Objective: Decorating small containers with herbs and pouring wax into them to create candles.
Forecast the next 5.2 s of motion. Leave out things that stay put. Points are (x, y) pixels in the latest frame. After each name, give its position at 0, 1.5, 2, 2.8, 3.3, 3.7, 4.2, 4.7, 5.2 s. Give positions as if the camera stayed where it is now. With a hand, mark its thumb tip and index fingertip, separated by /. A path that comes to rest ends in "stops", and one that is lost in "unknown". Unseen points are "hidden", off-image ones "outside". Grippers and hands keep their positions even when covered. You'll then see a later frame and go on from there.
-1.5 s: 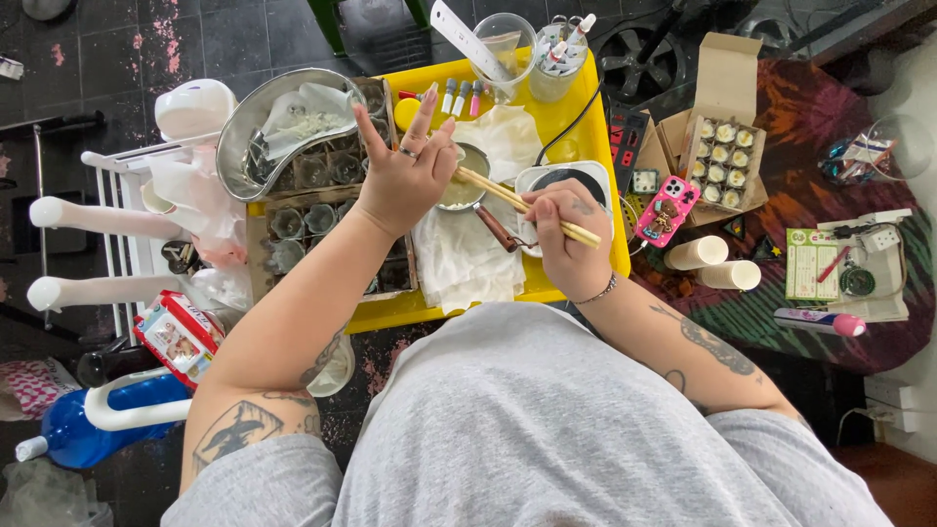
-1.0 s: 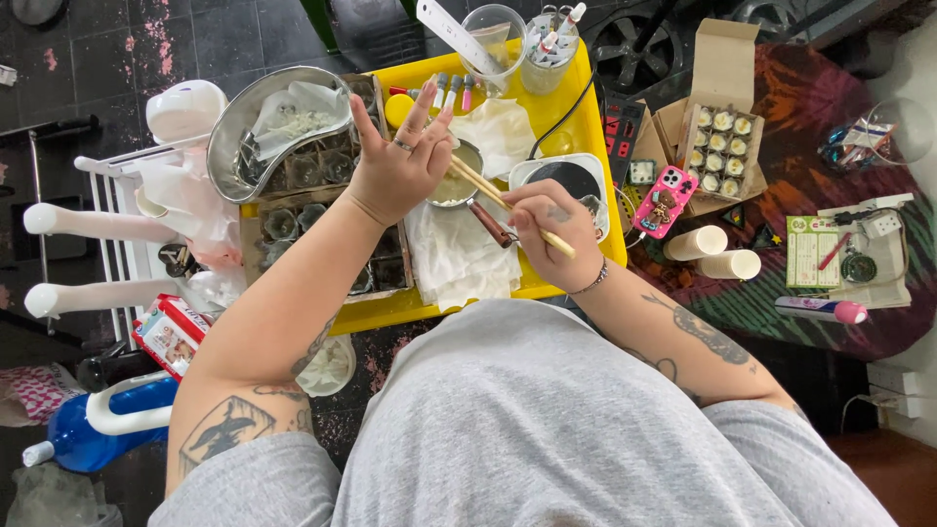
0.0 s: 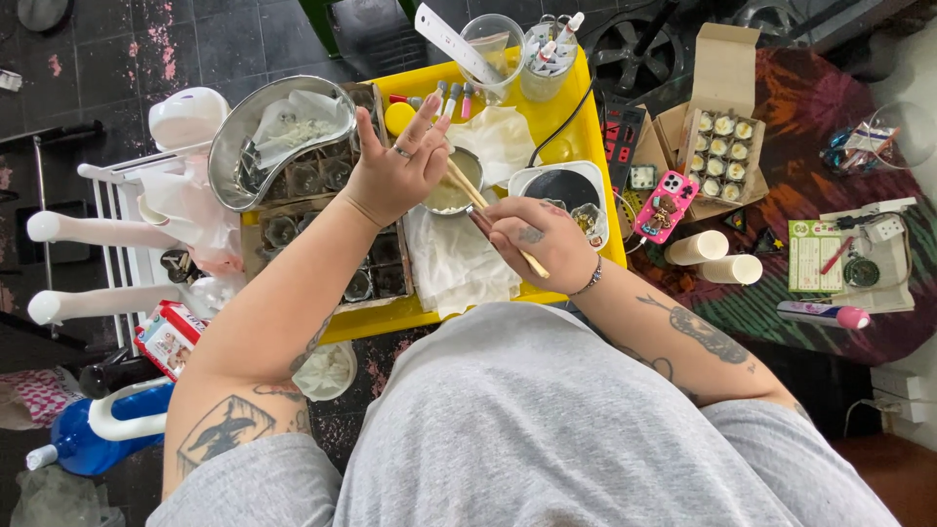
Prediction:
pair of wooden chopsticks: (490, 214) (485, 216) (481, 215) (509, 193) (504, 192) (507, 206) (509, 215) (507, 221) (506, 226)
small hexagonal glass cup: hidden hidden hidden hidden hidden hidden (359, 175) (363, 216) (357, 221)
left hand: (442, 141)/(434, 144) (440, 144)/(433, 146) (438, 143)/(433, 144) (428, 139)/(423, 150) (429, 145)/(428, 141) (432, 149)/(428, 146) (373, 189)/(345, 163) (383, 227)/(358, 208) (379, 234)/(351, 215)
right hand: (494, 236)/(494, 230) (485, 234)/(488, 233) (483, 232)/(485, 231) (523, 193)/(521, 206) (516, 194)/(516, 208) (520, 205)/(517, 220) (520, 219)/(520, 230) stops

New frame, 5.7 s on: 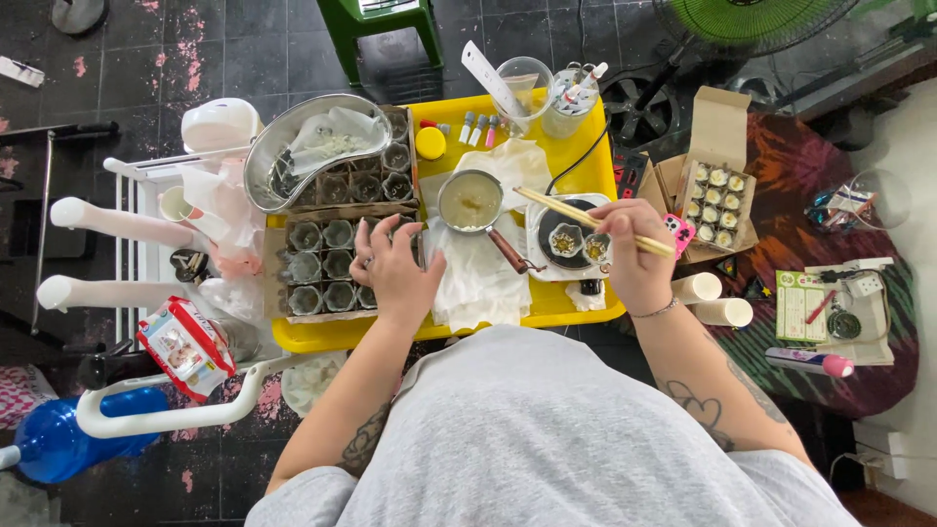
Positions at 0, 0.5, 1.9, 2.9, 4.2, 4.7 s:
pair of wooden chopsticks: (593, 221) (690, 248) (681, 250) (726, 253) (777, 266) (770, 265)
small glass cup with dried herbs: (565, 242) (565, 242) (491, 280) hidden (481, 264) (481, 264)
small glass cup with dried herbs: (596, 249) (596, 249) (596, 249) (596, 249) (566, 268) (544, 275)
left hand: (441, 258)/(419, 231) (566, 276)/(545, 229) (492, 302)/(480, 272) (528, 284)/(514, 252) (564, 286)/(555, 259) (502, 317)/(498, 292)
right hand: (618, 214)/(604, 230) (728, 237)/(704, 258) (730, 244)/(701, 262) (787, 258)/(747, 272) (853, 284)/(806, 283) (843, 284)/(799, 281)

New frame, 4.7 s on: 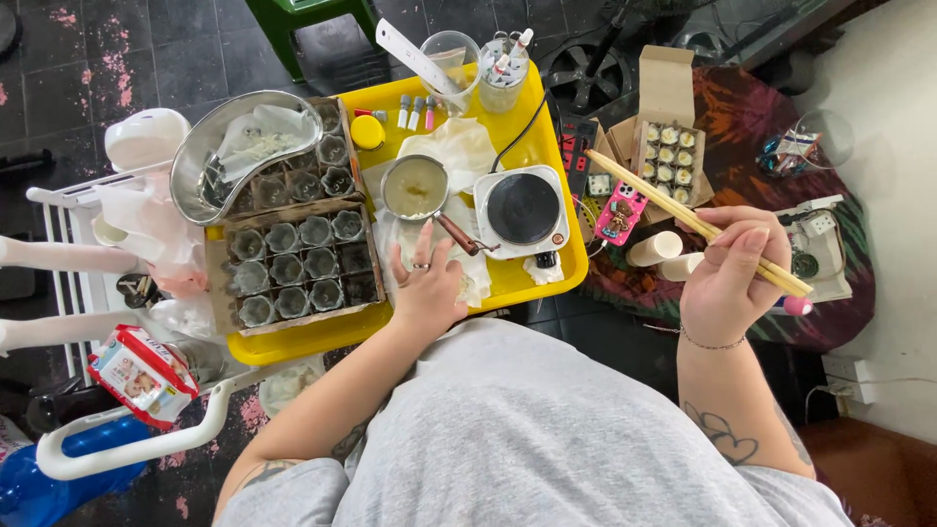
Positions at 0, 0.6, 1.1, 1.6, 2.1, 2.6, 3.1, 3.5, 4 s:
pair of wooden chopsticks: (697, 222) (599, 239) (450, 183) (437, 202) (475, 204) (492, 168) (506, 194) (525, 191) (532, 190)
small glass cup with dried herbs: (492, 260) (470, 274) stops
left hand: (460, 305)/(452, 281) (430, 284)/(409, 254) (406, 286)/(390, 263) (394, 279)/(379, 253) (398, 280)/(380, 253) stops
right hand: (763, 233)/(725, 235) (635, 228)/(614, 243) (447, 187)/(444, 182) (430, 215)/(424, 208) (479, 215)/(470, 211) (495, 168)/(492, 162) (517, 190)/(511, 183) (539, 183)/(531, 175) (545, 183)/(543, 171)

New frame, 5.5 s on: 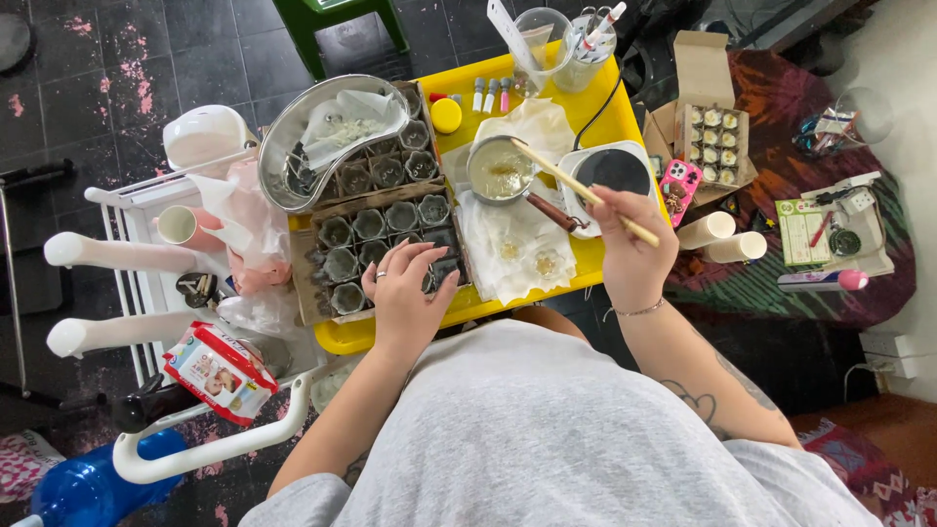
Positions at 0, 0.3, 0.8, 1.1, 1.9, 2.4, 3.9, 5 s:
pair of wooden chopsticks: (584, 192) (581, 220) (582, 254) (581, 248) (571, 233) (569, 228) (562, 237) (555, 228)
left hand: (455, 278)/(442, 254) (455, 283)/(445, 260) (512, 276)/(504, 234) (507, 276)/(514, 240) (521, 274)/(506, 240) (521, 271)/(505, 244) (517, 262)/(501, 237) (514, 263)/(493, 240)
right hand: (598, 208)/(600, 193) (589, 228)/(592, 217) (581, 259)/(582, 248) (582, 255)/(580, 243) (574, 246)/(566, 237) (572, 235)/(563, 229) (559, 239)/(554, 230) (556, 231)/(550, 222)

